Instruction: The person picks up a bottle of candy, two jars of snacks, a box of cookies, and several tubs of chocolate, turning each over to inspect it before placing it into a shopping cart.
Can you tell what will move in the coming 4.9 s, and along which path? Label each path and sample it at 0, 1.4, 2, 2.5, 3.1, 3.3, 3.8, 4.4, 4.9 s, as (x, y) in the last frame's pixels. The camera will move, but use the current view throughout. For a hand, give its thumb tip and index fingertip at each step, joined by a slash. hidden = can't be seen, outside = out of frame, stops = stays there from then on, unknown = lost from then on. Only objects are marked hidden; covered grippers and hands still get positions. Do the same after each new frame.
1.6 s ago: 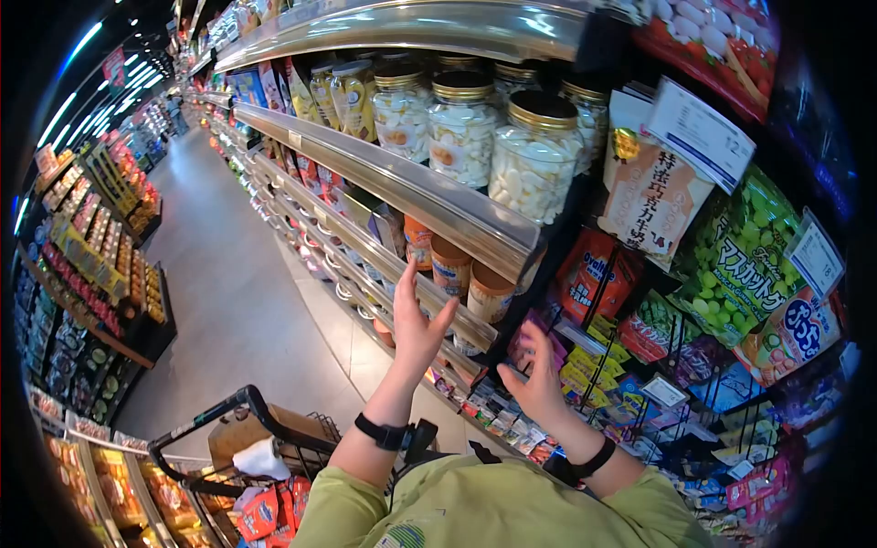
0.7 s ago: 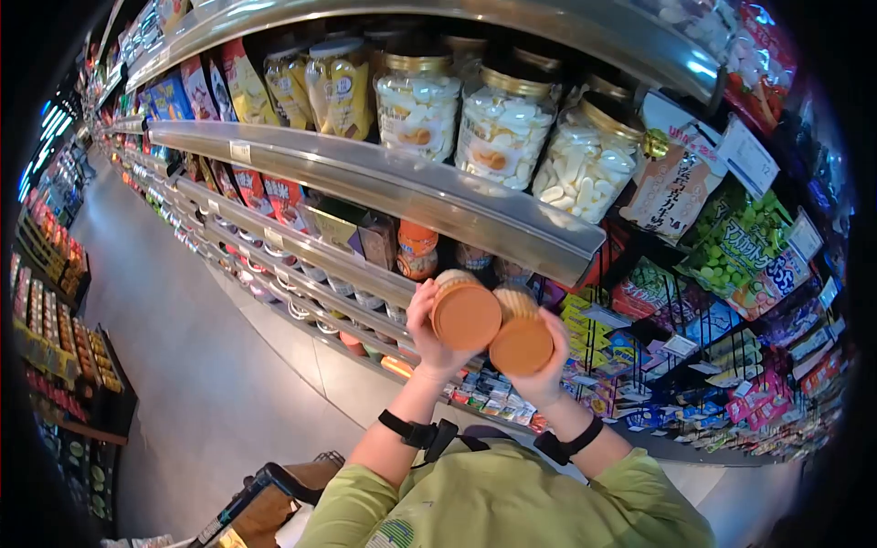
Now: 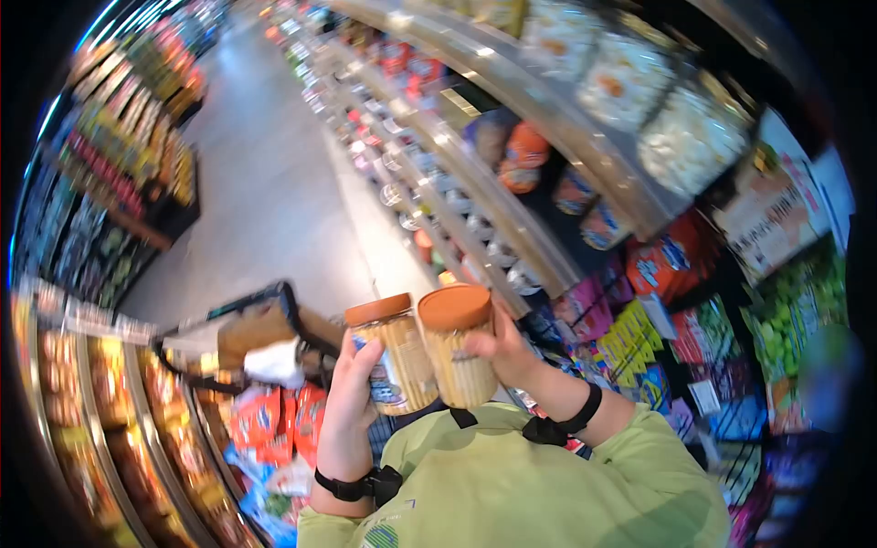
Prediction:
snack jar with brown lid: (392, 355) (269, 415) (284, 412) (268, 399) (281, 174) stops
snack jar with brown lid: (459, 345) (286, 384) hidden hidden (296, 156) stops
black wire shopping cart: (274, 418) (274, 418) (274, 418) (247, 407) (245, 382) (239, 364) (236, 292) (273, 220) (289, 207)
left hand: (373, 341)/(375, 314) (253, 430)/(228, 438) (263, 411)/(250, 404) (234, 377)/(225, 371) (193, 423)/(179, 414) (230, 464)/(209, 460) (248, 373)/(221, 369) (283, 276)/(277, 280) (293, 265)/(286, 269)
right hand: (460, 340)/(453, 286) (257, 420)/(237, 400) (313, 430)/(306, 418) (275, 403)/(271, 390) (262, 328)/(257, 317) (259, 290)/(244, 284) (276, 378)/(266, 363) (328, 272)/(314, 234) (385, 226)/(383, 191)

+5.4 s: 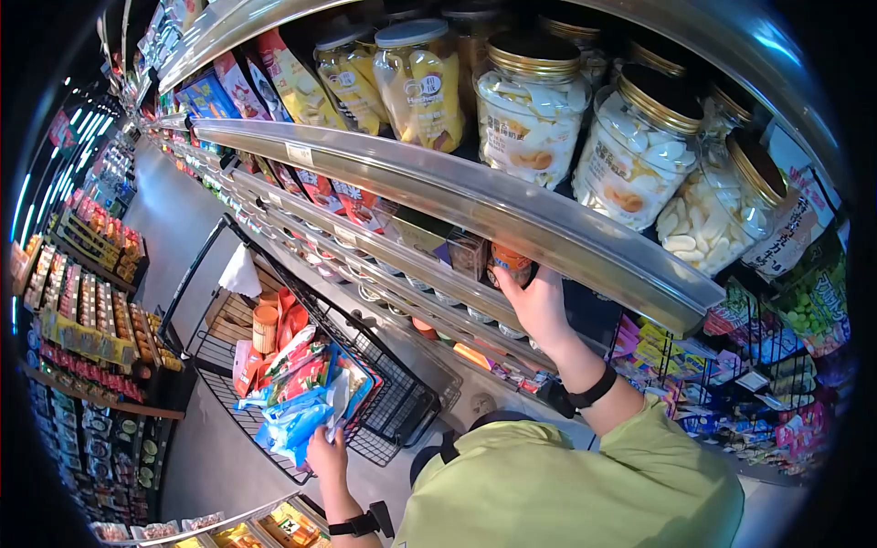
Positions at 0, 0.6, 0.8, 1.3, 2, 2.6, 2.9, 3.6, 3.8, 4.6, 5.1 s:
orange candy bottle: (511, 263) (445, 345) (398, 355) (306, 378) (277, 382) (300, 380) (314, 364) (323, 361) (323, 364) (325, 359) (330, 360)
left hand: (341, 432)/(327, 429) (414, 427)/(398, 332) (370, 422)/(362, 355) (300, 440)/(278, 391) (282, 440)/(251, 391) (273, 389)/(307, 372) (270, 396)/(303, 365) (305, 415)/(293, 368) (301, 411)/(288, 368) (313, 419)/(292, 368) (326, 421)/(296, 368)
right hand: (501, 272)/(526, 238) (438, 363)/(452, 300) (388, 347)/(395, 306) (271, 373)/(282, 345) (254, 392)/(259, 348) (280, 404)/(283, 338) (295, 381)/(304, 323) (311, 343)/(310, 326) (317, 337)/(309, 336) (311, 341)/(328, 334) (316, 340)/(334, 338)

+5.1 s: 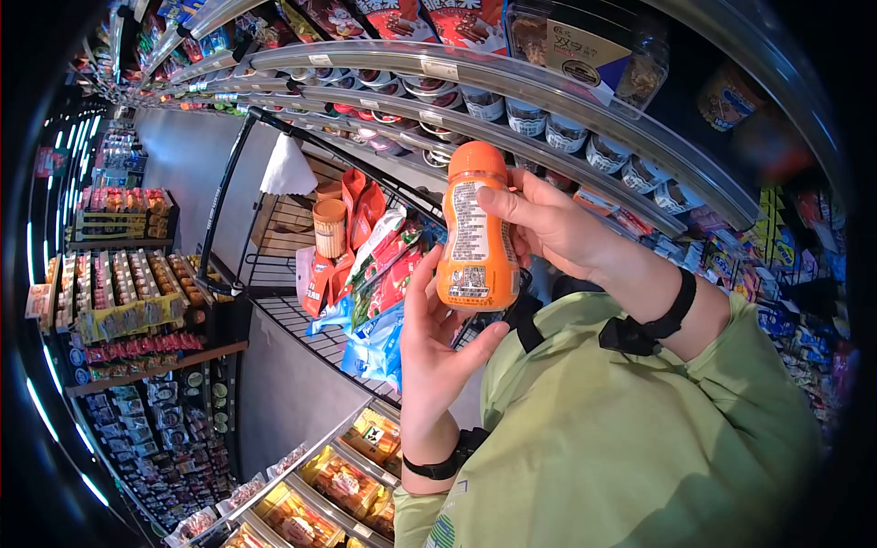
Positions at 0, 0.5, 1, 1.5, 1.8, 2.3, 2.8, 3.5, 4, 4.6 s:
orange candy bottle: (478, 229) (467, 231) (469, 238) (462, 228) (454, 233) (447, 232) (450, 241) (439, 257) (419, 285) (388, 310)
left hand: (511, 328)/(436, 250) (425, 270)/(446, 249) (417, 260)/(469, 251) (434, 291)/(437, 239) (434, 310)/(425, 243) (425, 308)/(422, 244) (424, 308)/(426, 252) (454, 343)/(407, 266) (403, 354)/(360, 284) (368, 363)/(343, 302)
right hand: (486, 190)/(481, 193) (470, 174)/(472, 201) (470, 178)/(452, 210) (466, 193)/(453, 165) (475, 194)/(447, 173) (476, 196)/(438, 174) (474, 203)/(439, 183) (477, 217)/(428, 202) (469, 260)/(427, 227) (430, 303)/(410, 252)

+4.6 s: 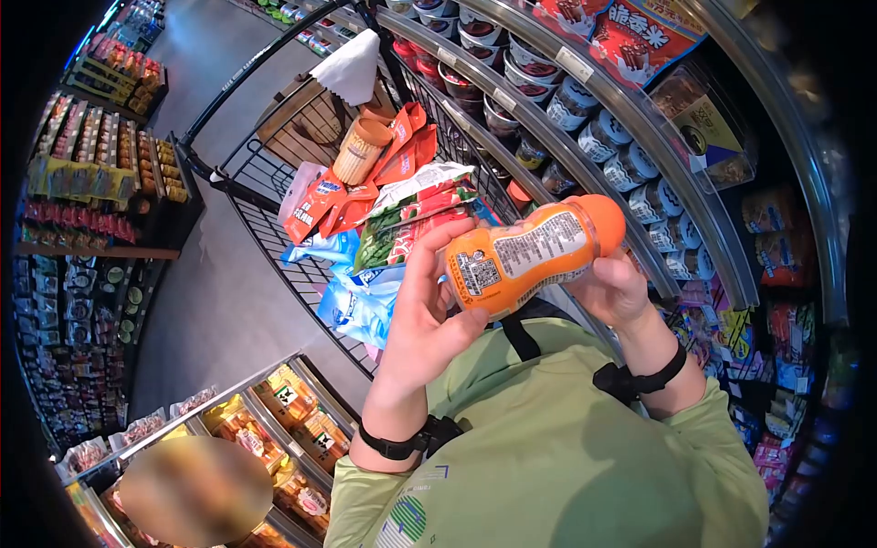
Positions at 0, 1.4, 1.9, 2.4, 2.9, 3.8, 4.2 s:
orange candy bottle: (533, 253) (496, 266) (500, 269) (504, 275) (511, 275) (532, 273) (528, 281)
left hand: (486, 311)/(465, 222) (444, 313)/(433, 227) (445, 318)/(436, 227) (450, 323)/(441, 232) (456, 322)/(447, 232) (486, 360)/(462, 253) (483, 363)/(458, 254)
right hand: (600, 261)/(556, 203) (565, 283)/(529, 205) (568, 288)/(532, 213) (572, 295)/(538, 220) (576, 295)/(543, 218) (592, 281)/(558, 213) (591, 291)/(558, 220)

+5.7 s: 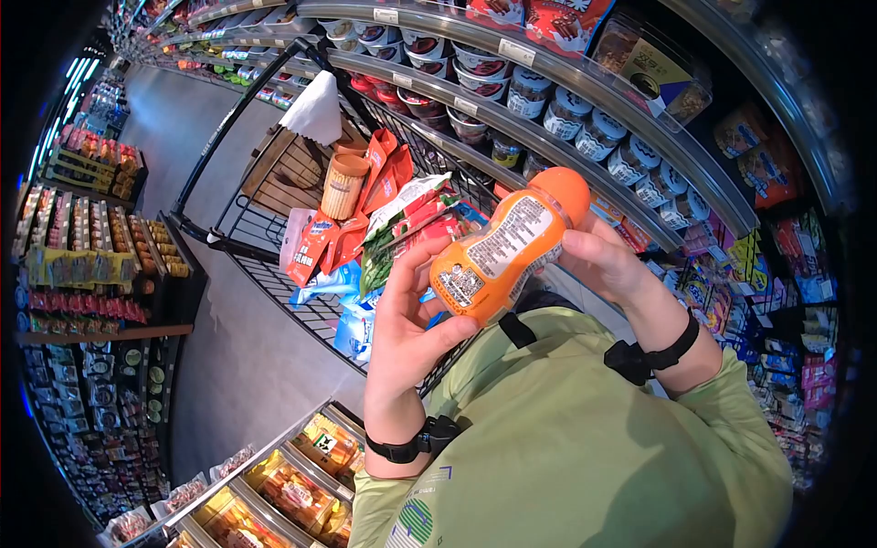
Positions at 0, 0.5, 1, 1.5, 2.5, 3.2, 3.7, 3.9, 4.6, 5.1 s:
orange candy bottle: (508, 247) (505, 247) (501, 246) (498, 247) (488, 253) (490, 250) (490, 232) (488, 225) (501, 230) (512, 240)
left hand: (480, 326)/(443, 239) (478, 324)/(442, 239) (475, 321)/(437, 239) (470, 320)/(436, 237) (444, 306)/(416, 228) (438, 303)/(420, 227) (410, 269)/(463, 246) (412, 266)/(469, 250) (479, 319)/(441, 247) (512, 351)/(459, 276)

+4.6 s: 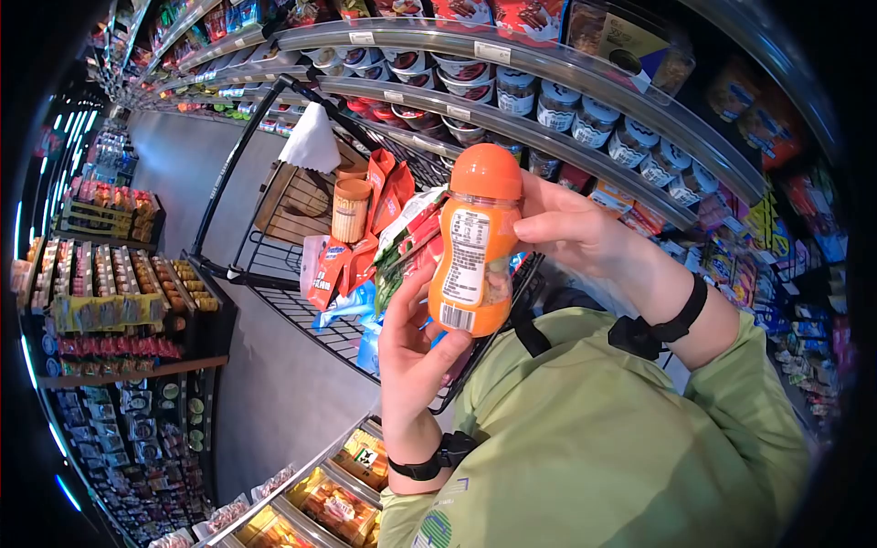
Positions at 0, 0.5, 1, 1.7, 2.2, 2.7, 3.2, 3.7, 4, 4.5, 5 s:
orange candy bottle: (478, 242) (488, 252) (486, 252) (480, 249) (479, 252) (480, 254) (483, 259) (487, 260) (492, 263) (500, 268) (503, 269)
left hand: (468, 331)/(427, 265) (504, 360)/(445, 291) (508, 356)/(450, 296) (501, 353)/(443, 291) (501, 355)/(442, 294) unknown

